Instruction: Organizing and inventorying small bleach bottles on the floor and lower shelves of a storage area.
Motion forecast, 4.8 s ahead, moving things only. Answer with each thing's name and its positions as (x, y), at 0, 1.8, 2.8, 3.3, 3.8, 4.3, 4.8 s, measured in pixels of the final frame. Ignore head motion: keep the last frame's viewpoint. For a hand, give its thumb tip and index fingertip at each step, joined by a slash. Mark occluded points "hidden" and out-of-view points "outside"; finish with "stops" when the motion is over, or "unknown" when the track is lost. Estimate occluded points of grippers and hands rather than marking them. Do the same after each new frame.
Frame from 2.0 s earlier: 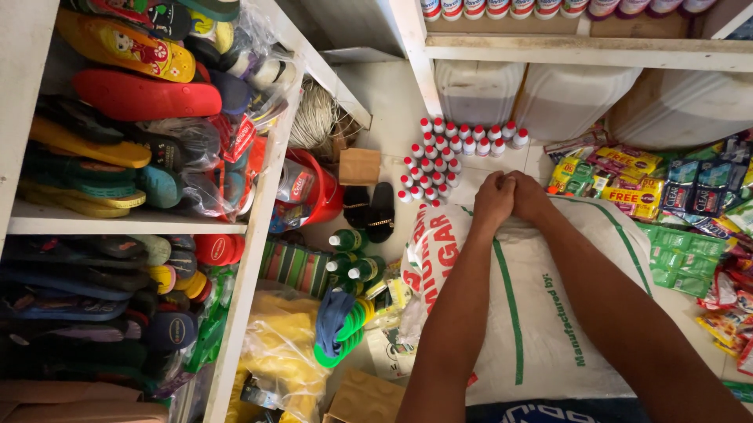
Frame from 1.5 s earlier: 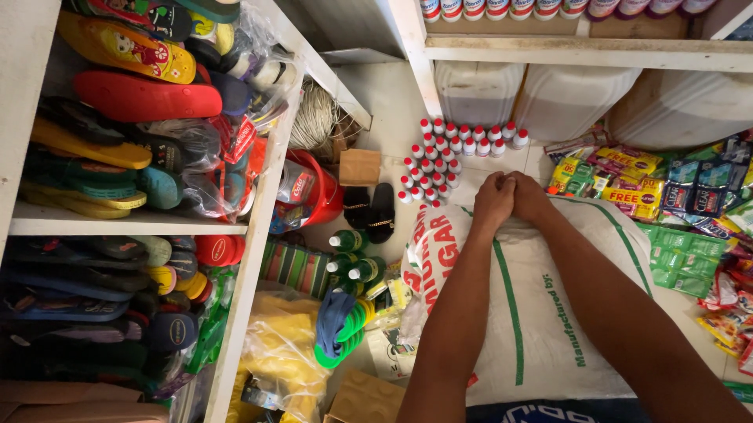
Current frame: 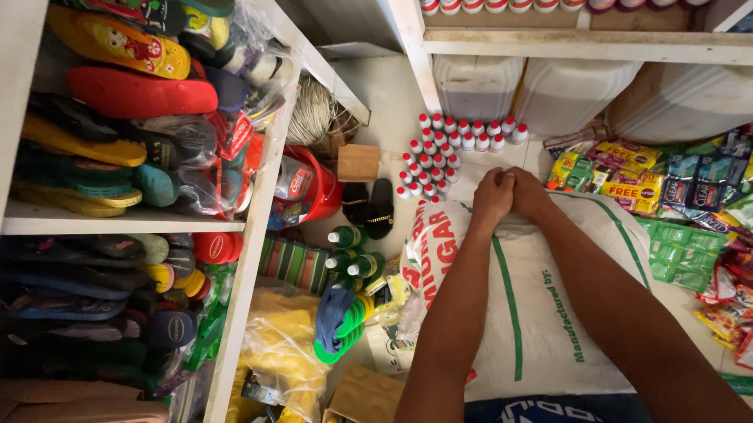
small white bleach bottle with red cap: (498, 142) hidden hidden (509, 158) (522, 151) (517, 160) (517, 161)
left hand: (511, 173)/(501, 168) (500, 188)/(500, 185) unknown

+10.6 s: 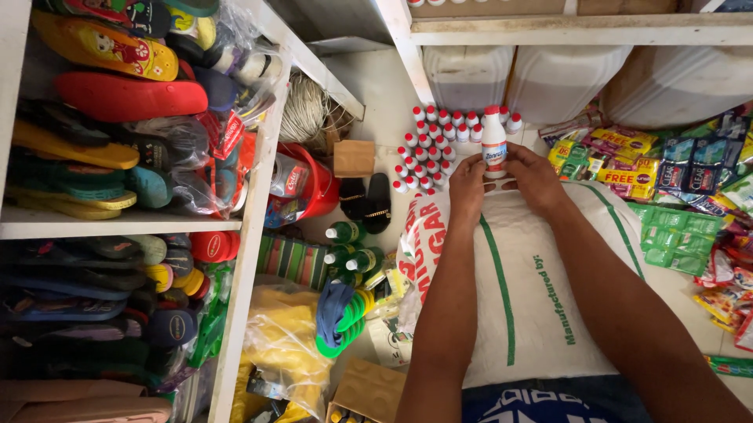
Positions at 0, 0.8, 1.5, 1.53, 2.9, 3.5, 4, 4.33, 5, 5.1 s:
small white bleach bottle with red cap: (494, 141) (495, 142) (488, 83) (488, 75) outside outside stops
left hand: (481, 161)/(487, 156) (483, 161)/(487, 156) (474, 119)/(469, 109) (473, 112)/(467, 101) outside (457, 67)/(441, 38) (457, 71)/(440, 47) (474, 86)/(464, 76) (497, 174)/(491, 173) (498, 175)/(492, 174)
right hand: (506, 164)/(500, 147) (507, 164)/(501, 146) (491, 119)/(494, 89) (488, 112)/(492, 82) outside outside outside (493, 61)/(487, 57) (496, 171)/(491, 173) (496, 172)/(493, 175)

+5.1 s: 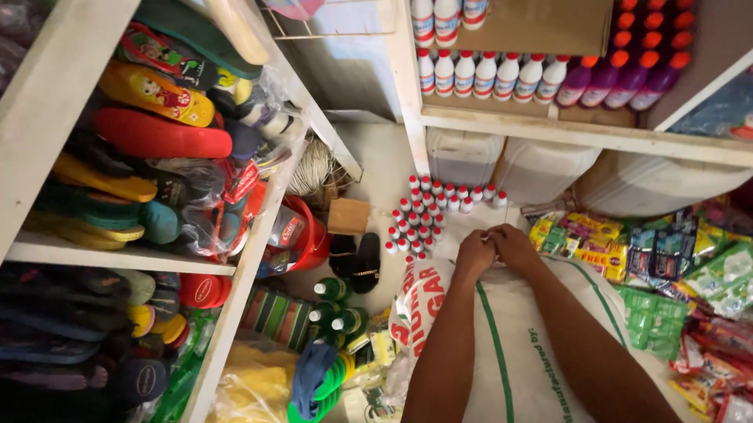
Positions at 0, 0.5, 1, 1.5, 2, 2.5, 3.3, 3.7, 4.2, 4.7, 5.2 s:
small white bleach bottle with red cap: (499, 200) (499, 200) (499, 200) (499, 200) (499, 200) (499, 200) (499, 200) (502, 210) (505, 222) (501, 226) (524, 217)
left hand: (492, 235)/(487, 233) (495, 233)/(489, 232) (496, 234)/(489, 233) (497, 232)/(490, 232) (497, 231)/(492, 230) (502, 229)/(495, 224) (499, 221)/(496, 212) (499, 224)/(491, 205) (497, 236)/(487, 218) (498, 234)/(498, 227) (519, 232)/(521, 215)
right hand: (491, 232)/(487, 234) (494, 230)/(490, 231) (494, 231)/(491, 233) (495, 230)/(492, 231) (497, 229)/(494, 230) (494, 228)/(495, 224) (512, 235)/(514, 229) (508, 212)/(513, 200) (508, 227)/(508, 224) (505, 208)/(516, 211) (528, 182)/(529, 184)

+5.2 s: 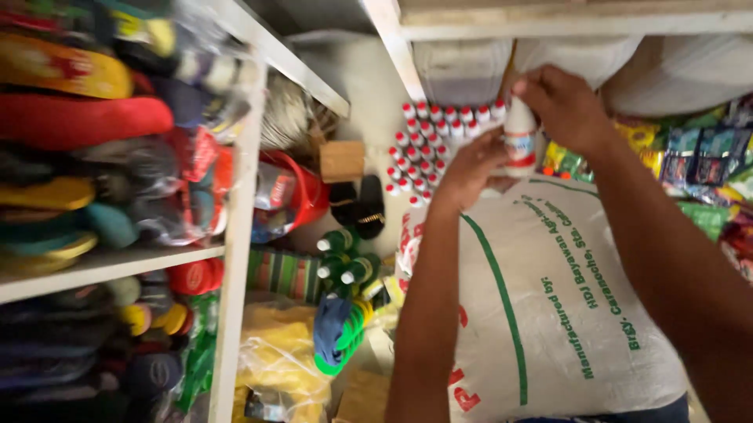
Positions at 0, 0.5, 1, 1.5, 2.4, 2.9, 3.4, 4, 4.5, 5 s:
small white bleach bottle with red cap: (520, 132) (486, 159) (489, 159) stops
left hand: (512, 151)/(515, 130) (487, 171)/(479, 151) stops
right hand: (519, 89)/(522, 91) (503, 173)/(497, 157) (503, 173)/(498, 159) stops

